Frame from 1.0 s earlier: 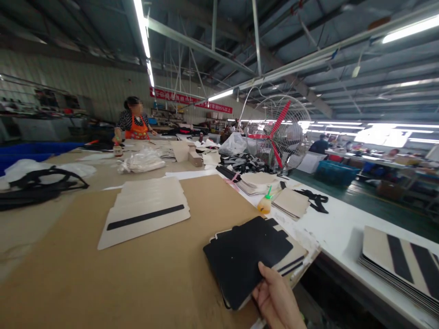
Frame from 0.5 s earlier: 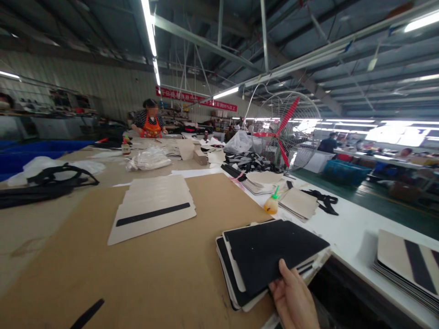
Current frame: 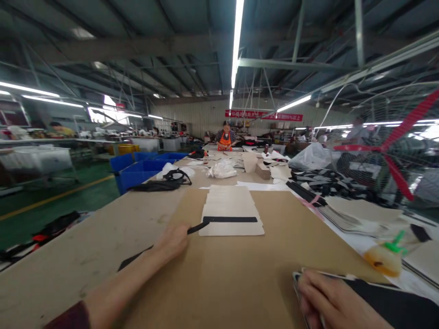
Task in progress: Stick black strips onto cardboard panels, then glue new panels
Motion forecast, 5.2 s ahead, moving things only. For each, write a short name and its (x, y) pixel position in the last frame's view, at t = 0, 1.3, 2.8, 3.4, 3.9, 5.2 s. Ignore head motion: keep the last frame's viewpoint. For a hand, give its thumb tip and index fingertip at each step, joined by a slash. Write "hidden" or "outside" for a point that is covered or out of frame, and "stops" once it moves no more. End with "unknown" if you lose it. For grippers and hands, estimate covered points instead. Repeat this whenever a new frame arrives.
bundle of black strips: (165, 242) outside outside outside outside outside
black strip: hidden hidden hidden hidden outside (218, 309)
left hand: (184, 234)/(190, 234) outside outside outside outside outside/(156, 324)

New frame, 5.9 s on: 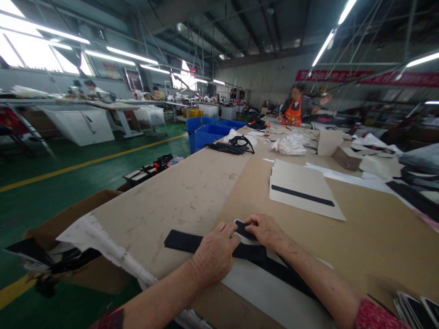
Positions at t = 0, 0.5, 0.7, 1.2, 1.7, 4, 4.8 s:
cardboard panel with black stripe: (303, 196) (303, 196) (303, 196) (303, 196) (303, 196) (297, 193) (270, 260)
bundle of black strips: (214, 246) (212, 245) (210, 245) (208, 243) (208, 243) (251, 196) (204, 268)
black strip: (285, 260) (282, 247) (280, 249) (278, 245) outside stops
left hand: (230, 250)/(237, 245) (229, 249)/(238, 245) (227, 250)/(237, 244) (224, 248)/(236, 243) (226, 246)/(241, 234) (274, 193)/(269, 193) (205, 272)/(227, 254)
right hand: (247, 229)/(244, 230) (294, 256)/(281, 242) (320, 266)/(315, 261) (323, 263)/(322, 263) (325, 264)/(312, 258) (332, 211)/(329, 207) unknown

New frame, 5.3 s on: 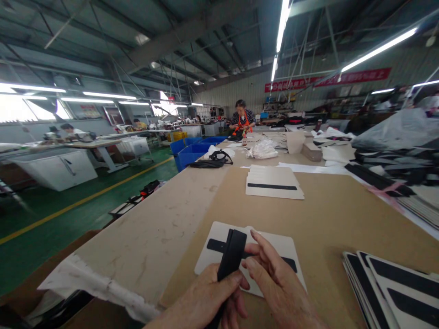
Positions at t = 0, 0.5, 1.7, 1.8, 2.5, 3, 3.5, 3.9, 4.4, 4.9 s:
bundle of black strips: (225, 279) (234, 286) (194, 252) (194, 253) (192, 249) (189, 250) stops
black strip: hidden (251, 264) (254, 245) (254, 245) (253, 233) (251, 238) (251, 239) (251, 235) stops
left hand: (247, 267)/(248, 287) (256, 279)/(255, 312) (211, 252)/(217, 244) (211, 252)/(218, 244) (208, 251)/(217, 243) stops
right hand: (249, 260)/(248, 235) (247, 273)/(246, 283) (222, 229)/(219, 230) (222, 230)/(219, 230) (247, 233)/(240, 222) (284, 244)/(286, 241) (290, 254)/(292, 247) (286, 237)/(291, 236) (286, 240)/(289, 238) (287, 240)/(289, 240)

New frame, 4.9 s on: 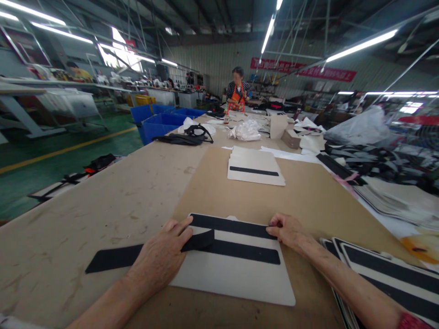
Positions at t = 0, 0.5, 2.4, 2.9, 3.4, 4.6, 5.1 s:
cardboard panel with black stripe: (232, 256) (232, 256) (433, 320) outside (368, 264) stops
cardboard panel with black stripe: (254, 171) (254, 171) (254, 171) (254, 171) (256, 170) (241, 235) (239, 248)
bundle of black strips: (151, 252) (159, 242) hidden (198, 205) (211, 181) (151, 266) (225, 278)
left hand: (176, 249)/(191, 237) (189, 234)/(209, 220) unknown
right hand: (270, 230)/(272, 229) (266, 233)/(245, 223) outside outside (312, 212)/(308, 216) (285, 288)/(277, 260) (264, 269)/(252, 233)

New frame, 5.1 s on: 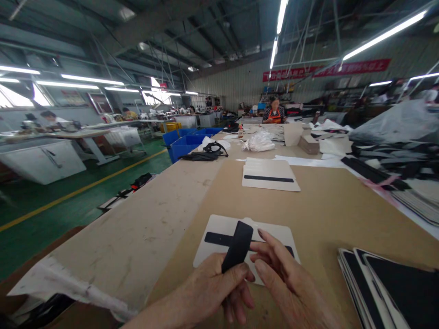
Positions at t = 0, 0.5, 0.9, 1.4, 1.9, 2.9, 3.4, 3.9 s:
bundle of black strips: (228, 270) (243, 277) (246, 278) (249, 278) (249, 279) (227, 301) (194, 247) (193, 247)
black strip: hidden hidden hidden hidden (262, 254) (285, 268) (269, 240) (251, 239)
left hand: (256, 266)/(256, 290) (265, 279)/(276, 301) (266, 266)/(274, 285) (271, 270)/(274, 293) (271, 272)/(273, 291) (249, 303)/(247, 324) (209, 242)/(216, 241) (210, 248)/(216, 240)
right hand: (261, 265)/(255, 236) (259, 282)/(269, 238) (264, 274)/(269, 237) (270, 264)/(268, 235) (280, 267)/(277, 248) (320, 233)/(311, 232) (234, 219)/(234, 222) (219, 222)/(219, 223)

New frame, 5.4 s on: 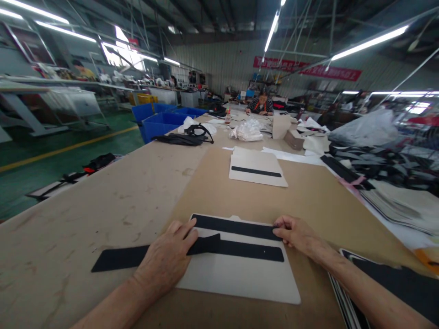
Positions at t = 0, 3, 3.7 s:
cardboard panel with black stripe: (257, 171) (257, 171) (235, 249)
bundle of black strips: (158, 253) (216, 183) (130, 309)
black strip: (237, 228) hidden (395, 274)
left hand: (181, 250)/(197, 238) (239, 178)/(234, 175) (154, 301)/(187, 264)
right hand: (275, 232)/(277, 230) (277, 179)/(276, 179) (283, 309)/(276, 271)

